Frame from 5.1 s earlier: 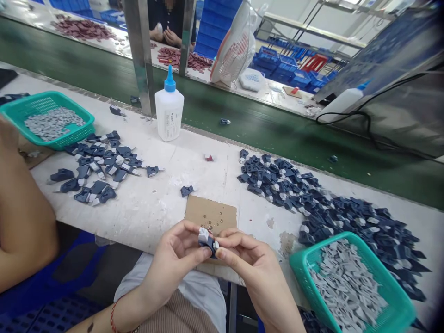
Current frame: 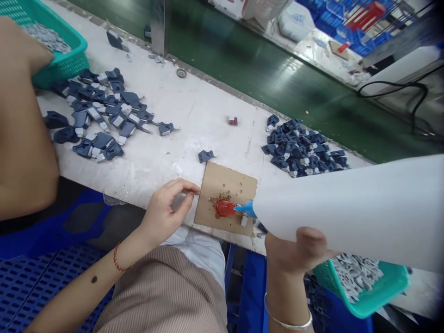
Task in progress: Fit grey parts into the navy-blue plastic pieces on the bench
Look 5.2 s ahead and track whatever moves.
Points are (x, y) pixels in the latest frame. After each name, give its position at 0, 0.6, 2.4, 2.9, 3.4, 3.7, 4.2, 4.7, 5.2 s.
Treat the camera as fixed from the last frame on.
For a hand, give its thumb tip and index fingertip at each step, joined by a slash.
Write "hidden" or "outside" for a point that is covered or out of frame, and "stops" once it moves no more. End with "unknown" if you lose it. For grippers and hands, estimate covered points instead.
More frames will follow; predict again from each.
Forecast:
small maroon plastic piece: (232, 121) (232, 121) (232, 121) (232, 121) (230, 116) (199, 95) (193, 95) stops
navy-blue plastic piece: (206, 155) (206, 155) (206, 155) (206, 155) (206, 155) (206, 155) (205, 157) (200, 155) (198, 177)
left hand: (192, 192)/(199, 194) (192, 193)/(199, 193) (308, 150)/(294, 149) (228, 132)/(227, 123) (237, 119)/(240, 111) (207, 98)/(206, 89) (223, 156)/(211, 152) (216, 159)/(209, 157) (215, 173)/(201, 166)

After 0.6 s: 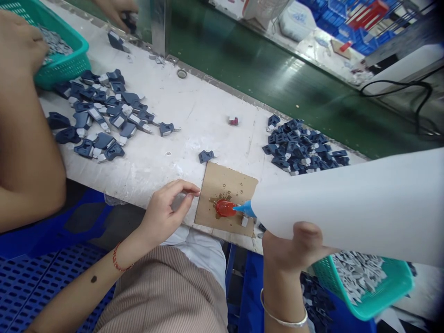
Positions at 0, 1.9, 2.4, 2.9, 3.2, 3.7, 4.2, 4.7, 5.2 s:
small maroon plastic piece: (234, 121) (234, 121) (234, 121) (230, 116) (199, 95) (193, 96) stops
navy-blue plastic piece: (207, 156) (207, 156) (207, 156) (207, 156) (207, 156) (206, 158) (200, 156) (199, 177) (205, 192)
left hand: (192, 193)/(199, 194) (308, 151)/(294, 149) (229, 133)/(227, 124) (238, 119)/(240, 112) (207, 98)/(206, 89) (223, 157)/(211, 152) (216, 159)/(210, 157) (215, 174)/(202, 167) (213, 185)/(205, 182)

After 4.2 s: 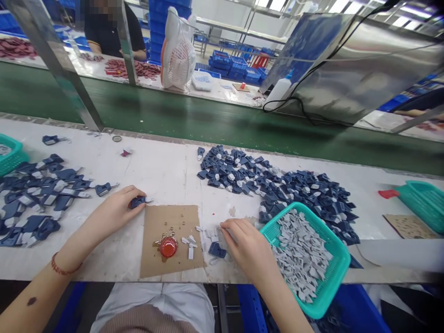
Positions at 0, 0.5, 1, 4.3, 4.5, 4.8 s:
navy-blue plastic piece: (138, 201) (135, 223) (143, 236) hidden (168, 308) (141, 281)
small grey plastic part: (221, 226) (226, 225) (225, 226) (200, 304) (186, 289) (178, 253)
left hand: (145, 202)/(145, 200) (137, 218)/(134, 213) (138, 229)/(139, 226) unknown
right hand: (226, 229)/(222, 232) (234, 230)/(227, 227) (232, 228)/(225, 227) (199, 312)/(196, 302) (190, 298)/(186, 291) (181, 259)/(178, 258)

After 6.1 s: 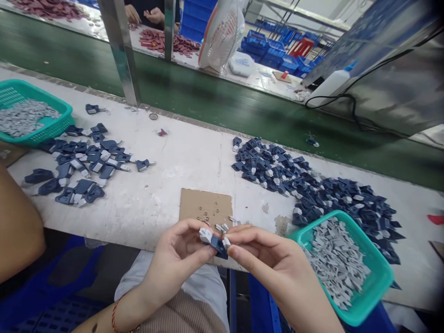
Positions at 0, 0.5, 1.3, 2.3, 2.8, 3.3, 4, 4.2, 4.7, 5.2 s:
navy-blue plastic piece: (214, 242) (215, 246) (215, 248) (208, 236) (184, 210) (162, 161) (197, 118) (178, 110) stops
small grey plastic part: (226, 242) (225, 250) (224, 254) hidden hidden hidden hidden hidden hidden hidden
navy-blue plastic piece: (312, 141) (312, 141) (312, 141) (312, 141) (312, 141) (312, 141) (312, 141) (312, 141) (356, 89) (217, 169)
left hand: (218, 245)/(213, 235) (221, 251)/(217, 241) (222, 253)/(222, 234) (222, 240)/(222, 217) (209, 211)/(199, 189) (192, 165)/(184, 155) (217, 115)/(214, 111) (232, 119)/(233, 112) (243, 118)/(240, 115) (216, 168)/(209, 164)
right hand: (228, 245)/(225, 242) (225, 252)/(224, 256) (224, 253)/(232, 254) (240, 243)/(232, 241) (328, 251)/(315, 247) (327, 246)/(312, 242) unknown

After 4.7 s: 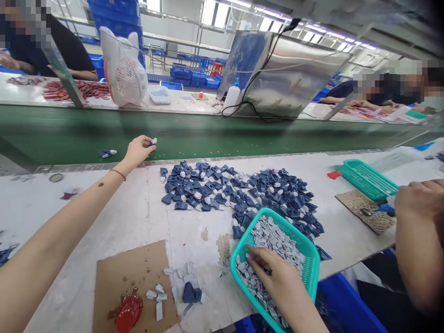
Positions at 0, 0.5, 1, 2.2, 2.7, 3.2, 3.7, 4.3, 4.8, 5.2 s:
navy-blue plastic piece: (149, 142) outside outside outside outside outside outside (41, 312) (96, 218) (117, 154)
small grey plastic part: hidden (199, 267) (123, 316) outside outside outside hidden hidden hidden hidden
left hand: (156, 148)/(155, 145) (91, 239)/(96, 228) outside/(61, 323) outside outside outside outside/(114, 315) (94, 282)/(99, 254) (116, 212)/(114, 200) (127, 154)/(124, 152)
right hand: (251, 255)/(243, 253) (201, 277)/(202, 269) (124, 315)/(119, 316) outside outside outside outside (243, 259)/(241, 252) (235, 259)/(234, 261) (238, 257)/(239, 258)

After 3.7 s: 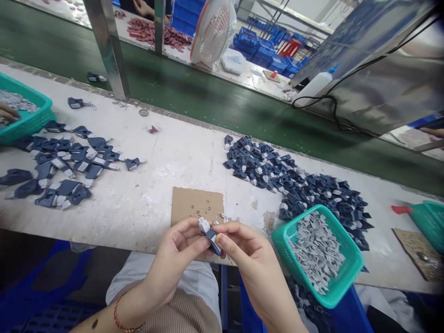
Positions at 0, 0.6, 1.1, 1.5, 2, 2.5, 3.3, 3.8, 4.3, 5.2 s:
navy-blue plastic piece: (211, 237) (207, 194) (204, 154) (211, 107) (214, 104) (214, 104) (214, 104) (214, 104) (214, 104) hidden
navy-blue plastic piece: (228, 141) (228, 141) (228, 141) (228, 141) (228, 141) (226, 143) (198, 154) (190, 218) (199, 233) (181, 243)
left hand: (214, 235)/(212, 225) (201, 198)/(191, 184) (196, 159)/(191, 150) (205, 113)/(201, 110) (227, 129)/(227, 124) (233, 144)/(230, 141) (209, 153)/(202, 148) (200, 215)/(191, 207) (207, 233)/(201, 226) (183, 246)/(183, 237)
right hand: (216, 232)/(214, 230) (308, 237)/(297, 233) (291, 235)/(285, 237) (296, 235)/(292, 237) (298, 233)/(294, 238) (297, 234)/(296, 239) (299, 235)/(291, 231) (295, 241)/(286, 238) (296, 245)/(287, 240) unknown

